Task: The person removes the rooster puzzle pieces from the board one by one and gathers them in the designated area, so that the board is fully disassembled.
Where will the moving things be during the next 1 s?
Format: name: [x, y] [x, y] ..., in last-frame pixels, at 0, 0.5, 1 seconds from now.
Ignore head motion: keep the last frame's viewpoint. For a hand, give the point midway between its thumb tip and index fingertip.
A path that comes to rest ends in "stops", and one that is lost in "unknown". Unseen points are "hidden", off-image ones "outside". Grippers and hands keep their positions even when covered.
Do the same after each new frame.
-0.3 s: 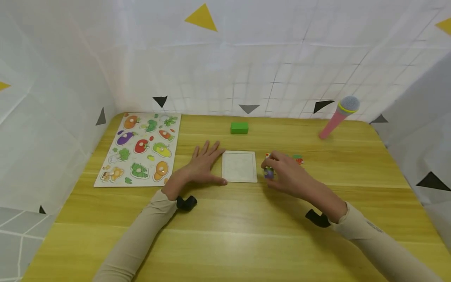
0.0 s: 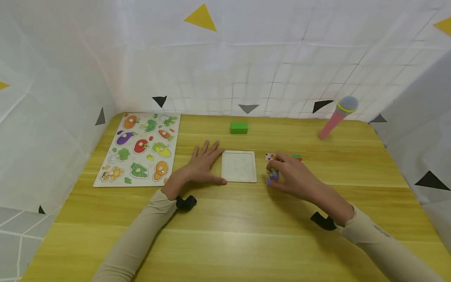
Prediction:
blue-purple jigsaw piece: [274, 175] [285, 177] [294, 179]
right hand: [273, 179] [284, 179] [293, 181]

